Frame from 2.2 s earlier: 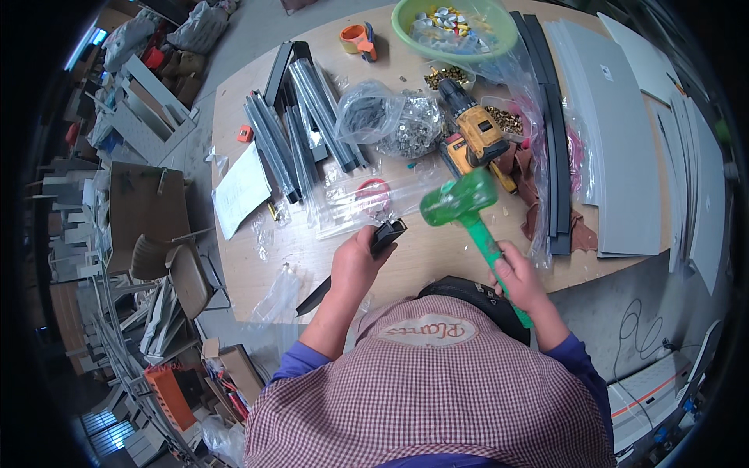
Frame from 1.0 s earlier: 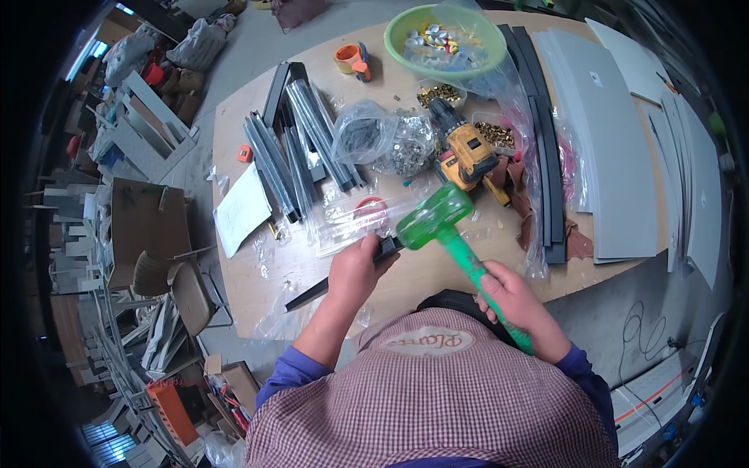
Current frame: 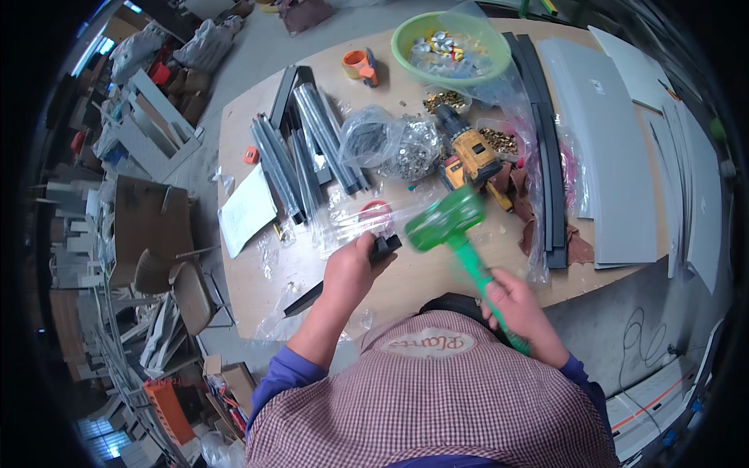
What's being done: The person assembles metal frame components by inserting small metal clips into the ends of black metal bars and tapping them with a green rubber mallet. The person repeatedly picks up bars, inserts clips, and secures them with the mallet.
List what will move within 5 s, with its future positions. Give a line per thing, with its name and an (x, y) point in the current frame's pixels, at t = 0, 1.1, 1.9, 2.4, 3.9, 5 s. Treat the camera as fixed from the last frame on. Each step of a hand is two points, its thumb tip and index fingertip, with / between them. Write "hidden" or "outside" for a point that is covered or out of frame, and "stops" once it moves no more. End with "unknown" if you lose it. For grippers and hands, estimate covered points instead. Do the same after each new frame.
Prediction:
green rubber mallet: (456, 236) (487, 237) stops
black metal bar: (342, 277) (359, 253) (386, 256) (385, 257) (384, 283) (401, 289)
small metal clip: hidden (441, 234) (441, 234) (441, 234) (423, 270) (439, 264)
left hand: (393, 257)/(371, 249) (290, 223)/(297, 218) (313, 242)/(299, 235) (317, 239)/(302, 228) (398, 283)/(395, 269) (420, 308)/(405, 288)
right hand: (485, 283)/(478, 282) (436, 290)/(438, 256) (454, 296)/(455, 262) (454, 300)/(455, 265) (437, 267)/(432, 267) (452, 276)/(455, 267)

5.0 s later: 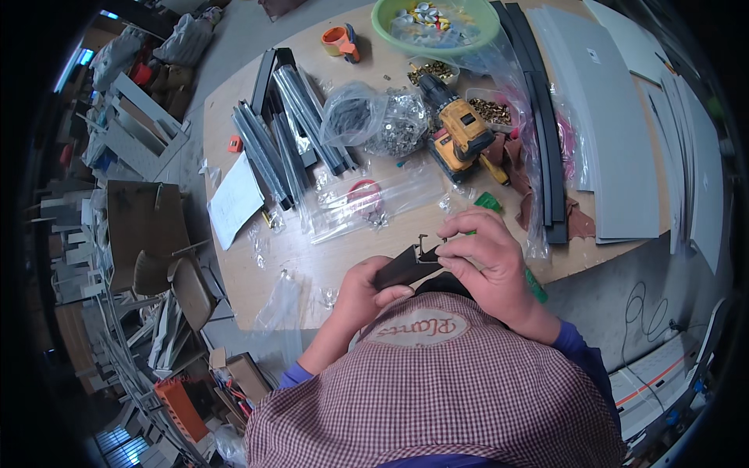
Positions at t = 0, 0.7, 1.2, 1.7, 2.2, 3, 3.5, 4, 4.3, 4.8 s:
left hand: (413, 293)/(397, 272) (413, 294)/(396, 272) (414, 296)/(398, 273) (411, 297)/(396, 274) (412, 296)/(397, 273) (415, 301)/(401, 275) (419, 296)/(402, 276) (415, 277)/(413, 265) (417, 279)/(414, 265) (428, 285)/(407, 264)
right hand: (443, 261)/(445, 251) (444, 269)/(446, 259) (445, 266)/(442, 257) (453, 266)/(440, 258) (456, 267)/(437, 255) (455, 264)/(438, 252) (448, 265)/(427, 239) (436, 270)/(425, 241) (435, 268)/(425, 248) (445, 261)/(434, 239)

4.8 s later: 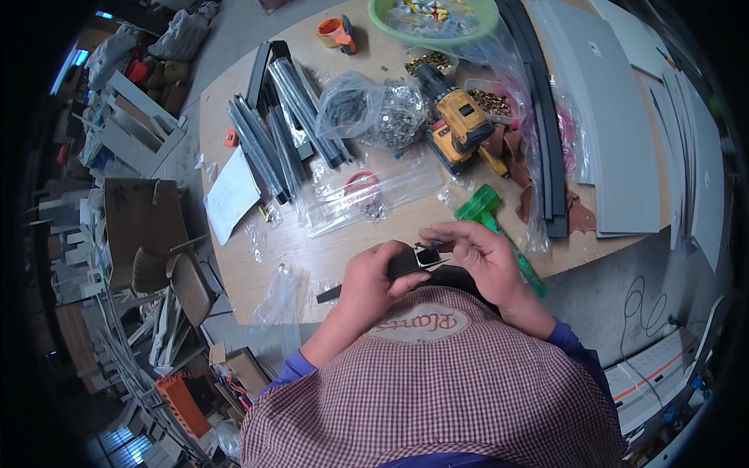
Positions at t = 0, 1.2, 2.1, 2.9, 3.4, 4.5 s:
black metal bar: (387, 270) (387, 271) (393, 269) (403, 269) (401, 268) (392, 273)
left hand: (427, 280)/(405, 258) (428, 279)/(408, 252) (432, 280)/(409, 258) (418, 274)/(419, 230) (425, 276)/(398, 203) (432, 282)/(417, 248)
right hand: (444, 255)/(433, 233) (445, 264)/(438, 252) (453, 260)/(440, 245) (438, 269)/(435, 244) (444, 265)/(441, 252) unknown

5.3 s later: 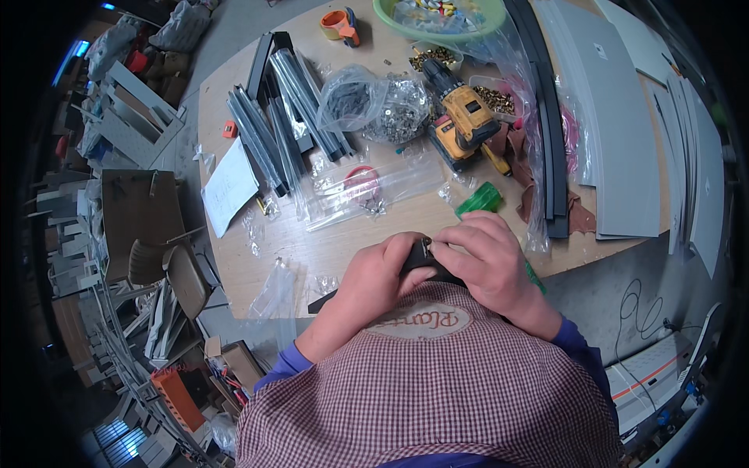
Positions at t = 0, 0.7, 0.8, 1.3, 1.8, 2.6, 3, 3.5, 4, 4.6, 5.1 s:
black metal bar: (396, 268) (395, 268) (395, 268) (394, 269) (396, 268) (392, 266) (406, 263) (394, 286) (389, 278) (385, 284) (384, 277)
small metal clip: (428, 248) (434, 259) (434, 259) (435, 255) (434, 251) (436, 246) (428, 239) (426, 235) (420, 240) (416, 250) (414, 243)
left hand: (430, 277)/(418, 239) (433, 284)/(426, 233) (433, 285)/(426, 234) (434, 280)/(428, 227) (432, 277)/(426, 221) (431, 274)/(417, 207) (432, 271)/(418, 209) (427, 264)/(423, 202) (401, 253)/(424, 219) (392, 257)/(420, 228) (385, 243)/(414, 222)
right hand: (449, 262)/(439, 248) (440, 270)/(449, 237) (440, 270)/(449, 239) (442, 272)/(452, 243) (441, 264)/(452, 242) (446, 262)/(435, 231) (444, 258)/(431, 228) (437, 248)/(430, 227) (436, 248)/(430, 235) (425, 256)/(425, 245) (424, 253)/(419, 235)

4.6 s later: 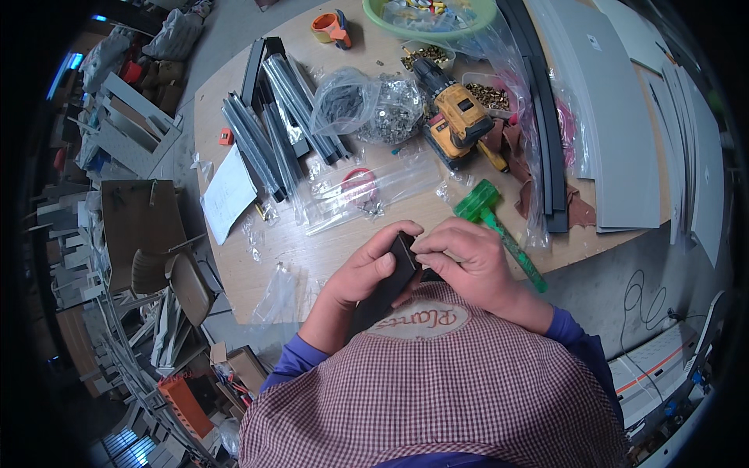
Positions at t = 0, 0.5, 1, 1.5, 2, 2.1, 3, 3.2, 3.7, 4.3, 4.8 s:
green rubber mallet: (486, 212) (486, 212) (486, 212) (473, 214) (469, 182) (425, 230) (432, 230) (475, 196) (464, 202) (457, 219) (457, 228)
black metal bar: (384, 287) (382, 280) (377, 270) (362, 245) (349, 267) (347, 271) (323, 259) (322, 256) (324, 260) (351, 268) (328, 246)
small metal clip: (413, 252) (411, 245) (405, 226) (383, 219) (381, 238) hidden hidden hidden hidden hidden hidden
left hand: (389, 260)/(417, 229) (381, 246)/(411, 223) (380, 233)/(403, 210) (380, 239)/(369, 203) (381, 258)/(356, 210) (387, 258)/(368, 214) (383, 239)/(369, 225) (379, 236)/(366, 221) (383, 237)/(368, 222) (380, 228)/(368, 212) (181, 266)/(250, 200)
right hand: (423, 257)/(421, 246) (421, 254)/(415, 237) (444, 235)/(441, 210) (493, 245)/(497, 225) (477, 234)/(469, 208) (465, 252)/(456, 225) (473, 260)/(464, 219) (496, 241)/(488, 200) (479, 245)/(473, 209) (478, 242)/(476, 218) (416, 273)/(404, 224)

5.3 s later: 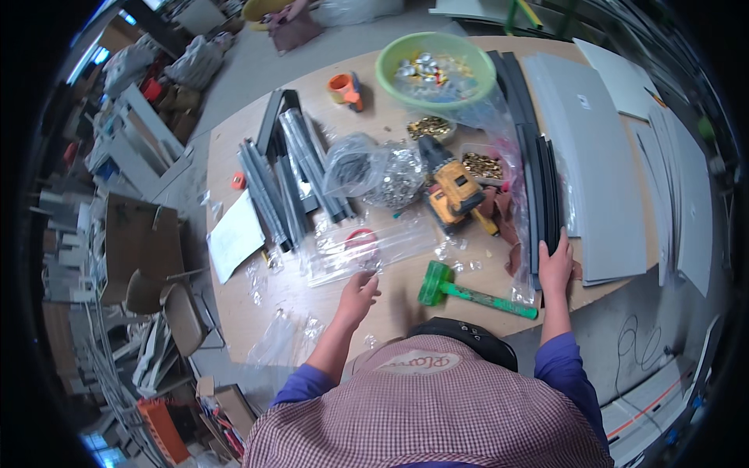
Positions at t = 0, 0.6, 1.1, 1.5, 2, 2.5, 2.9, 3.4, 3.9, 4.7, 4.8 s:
black metal bar: hidden (262, 134) (262, 134) (262, 134) (267, 129) (272, 115) (246, 166) (260, 341) (275, 313) (317, 290) (317, 287)
left hand: (374, 277)/(372, 273) (351, 203)/(322, 204) (344, 211)/(344, 214) (347, 208)/(345, 213) (308, 180)/(306, 177) (299, 166)/(296, 172) (319, 258)/(324, 251) (349, 325)/(334, 300) (368, 297)/(361, 259) (382, 318)/(370, 285) (381, 316)/(370, 284)
right hand: (545, 243)/(563, 227) (505, 271)/(511, 256) (445, 289)/(444, 281) (439, 304)/(438, 296) (442, 304)/(440, 298) (438, 301)/(438, 295) (418, 298)/(416, 289) (360, 304)/(352, 288) (386, 297)/(380, 289) (378, 184)/(375, 178) (376, 183)/(372, 177)

